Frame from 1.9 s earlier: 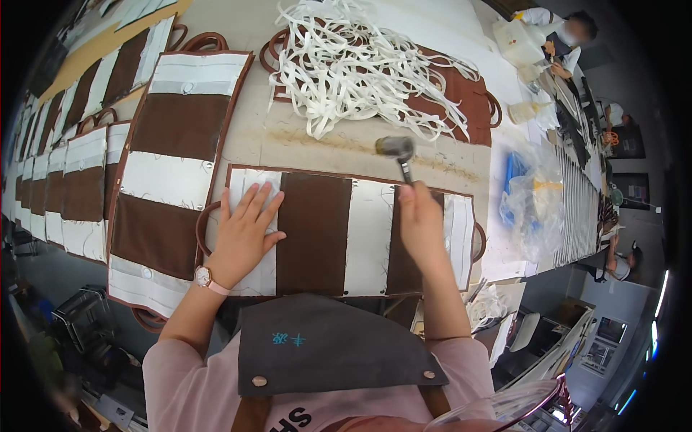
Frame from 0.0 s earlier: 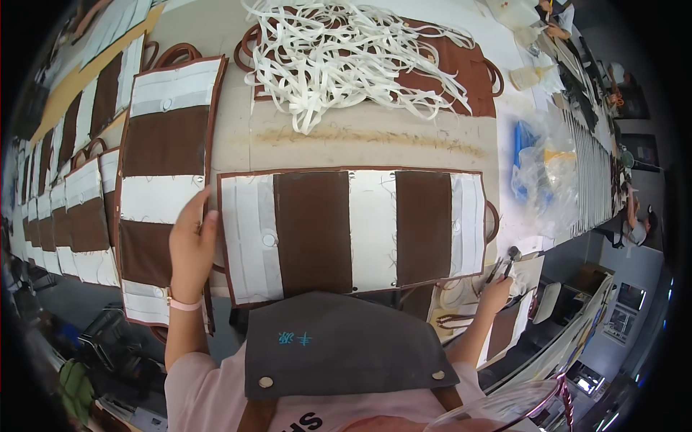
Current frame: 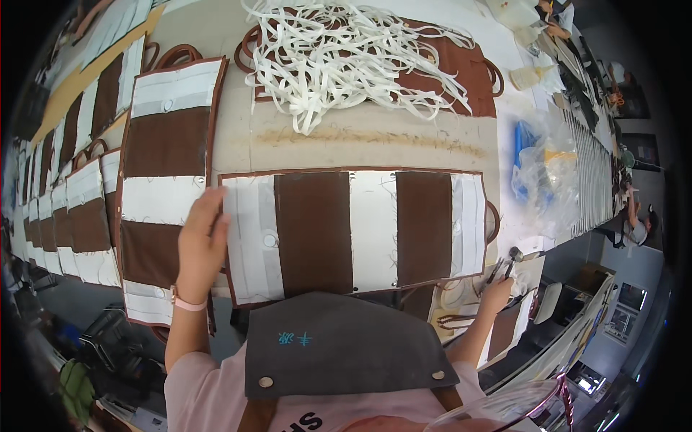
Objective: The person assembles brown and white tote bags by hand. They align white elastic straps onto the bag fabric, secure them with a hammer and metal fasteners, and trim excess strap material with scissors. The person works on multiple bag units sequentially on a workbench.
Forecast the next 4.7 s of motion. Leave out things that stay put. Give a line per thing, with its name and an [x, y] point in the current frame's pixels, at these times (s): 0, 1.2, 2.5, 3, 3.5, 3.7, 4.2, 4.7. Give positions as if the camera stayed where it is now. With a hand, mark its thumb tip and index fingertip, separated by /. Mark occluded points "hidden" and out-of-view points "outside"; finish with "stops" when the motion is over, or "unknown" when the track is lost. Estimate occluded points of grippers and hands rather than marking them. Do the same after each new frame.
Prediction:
brown and white tote bag panel: [365, 230] [361, 225] [334, 218] [363, 216] [368, 218] [364, 218] [294, 189] [157, 205]
left hand: [227, 218]/[222, 189] [200, 230]/[200, 204] [161, 215]/[164, 202] [191, 205]/[193, 191] [230, 205]/[231, 180] [202, 219]/[197, 201] [151, 286]/[143, 274] [166, 343]/[160, 332]
right hand: [502, 276]/[503, 281] [279, 297]/[264, 256] [466, 246]/[458, 237] [492, 210]/[492, 206] [445, 197]/[462, 178] [485, 213]/[493, 202] [503, 114]/[505, 110] [178, 52]/[178, 40]

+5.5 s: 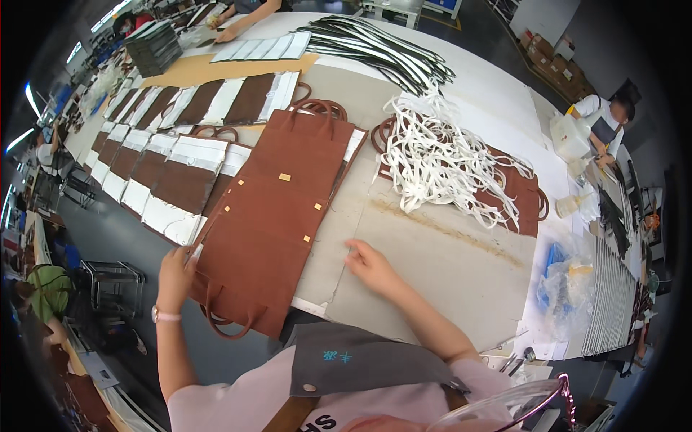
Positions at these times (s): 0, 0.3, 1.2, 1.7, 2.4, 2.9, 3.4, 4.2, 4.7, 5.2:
brown and white tote bag panel: [184, 187] [179, 192] [132, 170] [325, 264] [423, 297] stops
white elastic strap: hidden hidden hidden hidden hidden hidden hidden [442, 171] [632, 232] [396, 330]
left hand: [193, 260]/[189, 248] [214, 215]/[211, 196] [109, 175]/[106, 145] [377, 361]/[411, 357] [306, 282]/[316, 263] [286, 265]/[306, 250] [382, 204]/[401, 193] [414, 193]/[414, 167] [421, 179]/[420, 152] [405, 343]/[433, 325]
right hand: [346, 261]/[345, 244] [421, 320]/[422, 308] [421, 324]/[420, 320] [486, 305]/[450, 274] [513, 326]/[514, 317] [472, 273]/[481, 255] [449, 192]/[453, 190] [437, 174]/[442, 172] [627, 256]/[622, 241] [431, 338]/[424, 344]

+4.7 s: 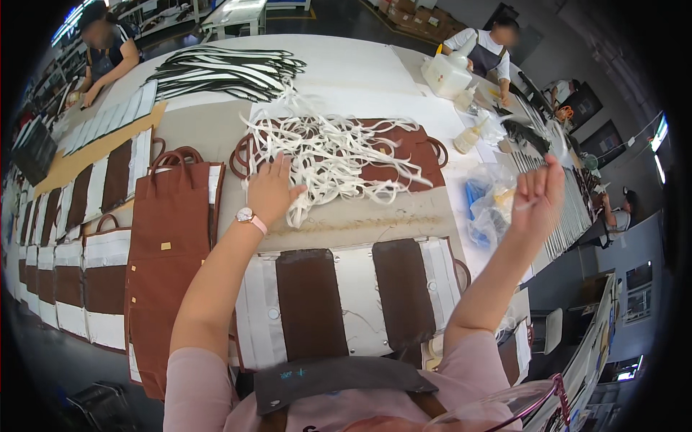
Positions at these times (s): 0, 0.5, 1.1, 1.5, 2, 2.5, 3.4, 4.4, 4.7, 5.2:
white elastic strap: [556, 143] [333, 353] [342, 312] [385, 304] [392, 286] [426, 286] [366, 273] [302, 283] [282, 263] [342, 270]
left hand: [301, 185]/[290, 159] [346, 364]/[368, 332] [254, 292]/[266, 300] [284, 302]/[286, 296] [342, 326]/[359, 310] [314, 301]/[313, 293] [282, 315]/[278, 272] [277, 314]/[270, 274] stops
right hand: [561, 168]/[548, 156] [375, 343]/[372, 351] [415, 308]/[415, 316] [435, 268]/[440, 255] [376, 328]/[371, 318] [375, 295]/[375, 295] [315, 269]/[316, 268] [311, 280]/[311, 276] [288, 258]/[289, 260] [273, 263]/[278, 264]

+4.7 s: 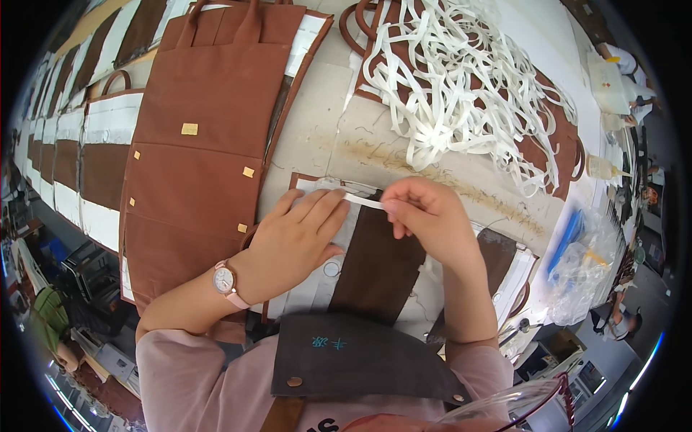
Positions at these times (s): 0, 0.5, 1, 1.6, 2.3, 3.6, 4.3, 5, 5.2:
white elastic strap: [370, 203] [442, 253] [447, 264] [452, 272] [452, 271] [450, 240] [405, 222] [434, 222] [436, 220]
left hand: [332, 255]/[346, 203] [332, 256]/[341, 209] [331, 254]/[338, 206] [331, 254]/[337, 204] [332, 252]/[335, 201] [338, 240]/[355, 199] [350, 235]/[368, 199] [353, 242]/[376, 201] [356, 245]/[381, 206]
right hand: [384, 206]/[384, 207] [354, 193]/[359, 194] [354, 193]/[362, 196] [362, 196]/[368, 200] [359, 195]/[366, 199] [383, 201]/[397, 203] [409, 225]/[421, 226] [445, 222]/[455, 227] [446, 221]/[455, 228]

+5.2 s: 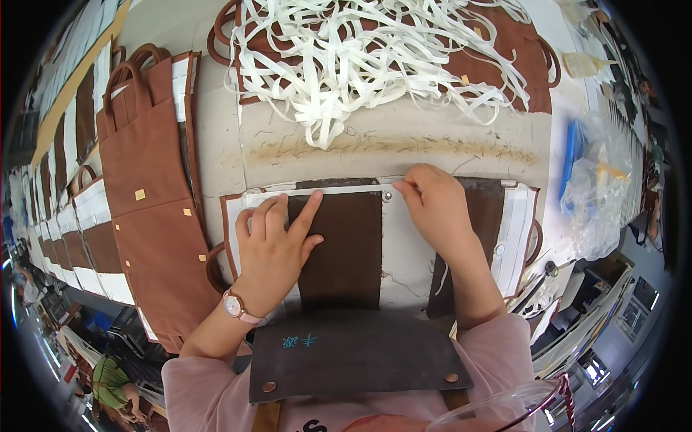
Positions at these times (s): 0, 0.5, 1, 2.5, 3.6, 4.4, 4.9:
white elastic strap: [386, 188] [386, 187] [379, 186] [435, 184] [440, 185] [409, 181] [410, 179]
left hand: [314, 239]/[317, 195] [325, 236]/[323, 190] [358, 238]/[364, 182] [404, 230]/[432, 183] [440, 208]/[467, 184] [466, 212]/[489, 188] [468, 212]/[491, 189]
right hand: [399, 185]/[413, 188] [398, 184]/[411, 187] [392, 182]/[404, 184] [464, 184]/[475, 188] [497, 188]/[502, 192] [510, 196]/[513, 200] [510, 189]/[514, 194]

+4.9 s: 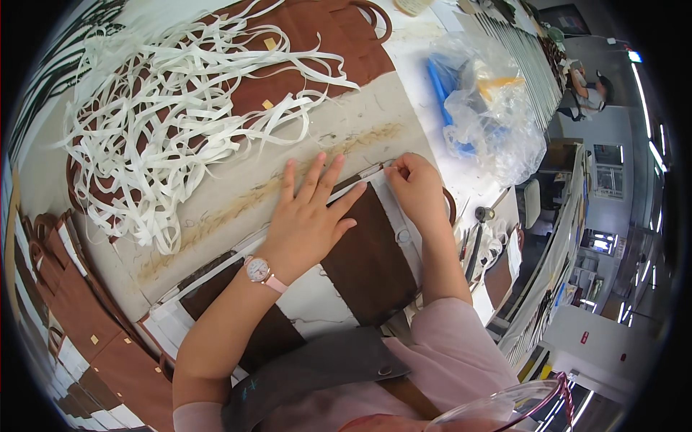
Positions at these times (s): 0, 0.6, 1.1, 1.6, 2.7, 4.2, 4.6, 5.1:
brown and white tote bag panel: [304, 275] [304, 275] [304, 275] [304, 275] [301, 286] [279, 316] stops
white elastic strap: [270, 228] [273, 231] [268, 237] [249, 210] [249, 210] [274, 216] stops
small metal thread scissors: [465, 244] [465, 244] [465, 244] hidden [459, 243] [179, 289] stops
right hand: [389, 171]/[397, 171] [389, 193]/[392, 173] [374, 198]/[378, 175] [362, 170]/[370, 152] [463, 252]/[462, 245] [192, 286]/[205, 281] stops

